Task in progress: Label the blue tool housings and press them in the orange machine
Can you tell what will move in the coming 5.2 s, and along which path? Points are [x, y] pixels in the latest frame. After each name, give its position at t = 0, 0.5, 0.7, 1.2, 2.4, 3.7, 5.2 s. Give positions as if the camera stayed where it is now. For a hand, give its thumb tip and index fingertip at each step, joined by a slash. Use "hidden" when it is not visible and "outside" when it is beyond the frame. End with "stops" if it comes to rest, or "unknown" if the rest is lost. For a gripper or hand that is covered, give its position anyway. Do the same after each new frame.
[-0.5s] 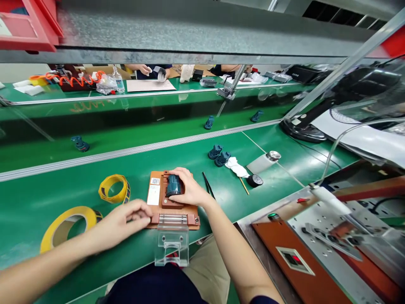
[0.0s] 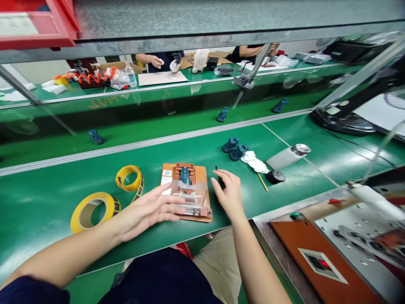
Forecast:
black tweezers: [220, 178] [222, 182] [224, 179] [189, 178] [207, 160] [204, 163] [225, 188]
clear hinged jig lid: [189, 194] [185, 194] [185, 194] [185, 194] [185, 194] [185, 194] [184, 235]
small dark label with red lettering: hidden hidden hidden [134, 186] [186, 181] stops
left hand: [168, 195]/[177, 185] [146, 175]/[145, 172] [144, 175]/[141, 177] [132, 187]/[128, 188] [145, 178]/[137, 166] [191, 217]/[189, 189] [181, 233]/[191, 219]
right hand: [212, 179]/[212, 172] [226, 191]/[227, 189] [228, 188]/[228, 185] [180, 180]/[179, 175] [199, 165]/[198, 167] [198, 166]/[197, 169] [192, 184]/[183, 180]

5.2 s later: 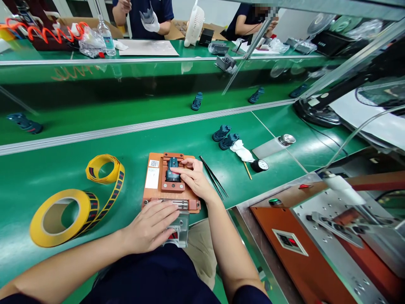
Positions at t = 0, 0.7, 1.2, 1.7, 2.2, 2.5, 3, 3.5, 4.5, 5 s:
blue tool housing: [173, 170] [175, 169] [202, 184] [199, 189] [185, 191] [188, 191] [200, 186] [213, 183] [317, 259] hidden
small dark label with red lettering: [173, 176] [176, 174] [188, 184] [205, 198] [206, 197] [206, 196] [206, 195] [239, 218] [326, 277] hidden
left hand: [169, 227]/[180, 214] [167, 177]/[167, 163] [208, 179]/[204, 163] [205, 175]/[204, 166] [196, 170]/[190, 181] [197, 171]/[193, 180] [204, 171]/[207, 162] [221, 197]/[209, 163] [351, 293]/[291, 218] unknown
right hand: [182, 176]/[172, 171] [173, 182]/[181, 171] [203, 195]/[201, 189] [216, 187]/[200, 191] [196, 192]/[184, 200] [190, 196]/[184, 192] [194, 205]/[206, 180] [209, 200]/[225, 183] [324, 300]/[343, 270] outside

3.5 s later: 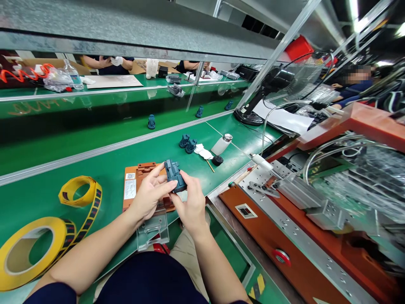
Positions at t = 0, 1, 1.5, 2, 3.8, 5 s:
blue tool housing: [175, 176] [252, 211] hidden hidden [361, 280] [355, 277]
small dark label with red lettering: [196, 195] [252, 218] hidden hidden [335, 267] [338, 268]
left hand: [177, 181]/[171, 162] [259, 219]/[232, 189] unknown
right hand: [175, 190]/[180, 171] [248, 230]/[259, 210] outside outside outside outside

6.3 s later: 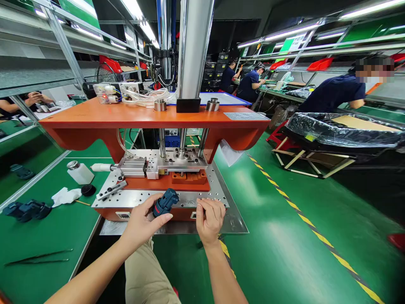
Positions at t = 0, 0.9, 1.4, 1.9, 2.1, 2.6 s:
right hand: [201, 204]/[198, 200] [200, 204]/[198, 200] [200, 204]/[197, 200] [200, 204]/[198, 200] [200, 204]/[197, 200] [191, 175]/[189, 164]

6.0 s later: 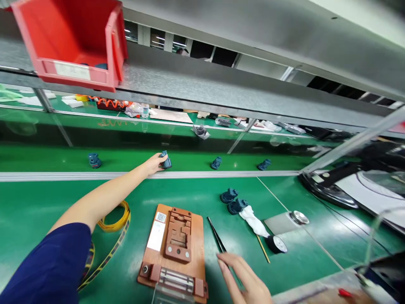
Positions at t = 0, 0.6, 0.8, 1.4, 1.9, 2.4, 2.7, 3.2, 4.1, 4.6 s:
blue tool housing: [165, 160] [186, 226] [183, 230] [180, 228] stops
black tweezers: [220, 245] [220, 245] [220, 245] [224, 242] [219, 243] [219, 245] [220, 244] [239, 239] [172, 208] [208, 209]
yellow label roll: [85, 263] [85, 263] [85, 263] [85, 263] [85, 263] [72, 261] [69, 264] [69, 265] [60, 275] [67, 265]
clear hinged jig lid: [173, 296] [173, 296] [173, 296] [188, 263] [178, 250] stops
small dark label with red lettering: hidden hidden hidden hidden hidden hidden hidden hidden [133, 228] [176, 224]
left hand: [168, 154]/[169, 155] [177, 201]/[176, 202] [162, 238]/[163, 232] [164, 267]/[177, 262] [126, 238]/[127, 229] [96, 261]/[99, 240] [120, 202]/[129, 192] [137, 195]/[137, 187] [136, 231]/[129, 229] [144, 200]/[133, 200]
right hand: [222, 266]/[217, 259] [180, 242]/[183, 206] [181, 243]/[183, 211] [219, 245]/[217, 234] [225, 257]/[227, 248] [224, 257]/[226, 248] [224, 258]/[226, 249] [241, 254]/[241, 248] [154, 217]/[160, 211] [190, 216]/[193, 213]

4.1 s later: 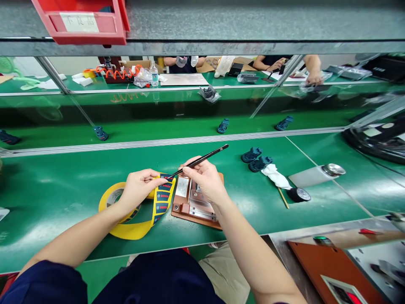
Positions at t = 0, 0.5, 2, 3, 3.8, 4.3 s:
black tweezers: [197, 161] [235, 162] [232, 165] [259, 169] [253, 197] [253, 197]
clear hinged jig lid: [202, 198] [202, 198] [202, 198] [204, 199] [200, 239] [200, 240]
small dark label with red lettering: [166, 178] [202, 176] [207, 185] stops
left hand: [168, 181]/[161, 181] [169, 162]/[159, 164] [201, 220]/[208, 207] [211, 212]/[208, 183] [198, 239]/[207, 226] [196, 232]/[208, 222]
right hand: [183, 167]/[186, 165] [216, 167]/[218, 167] [220, 172]/[219, 172] [240, 169]/[239, 169] [216, 197]/[205, 191] [210, 191]/[201, 189]

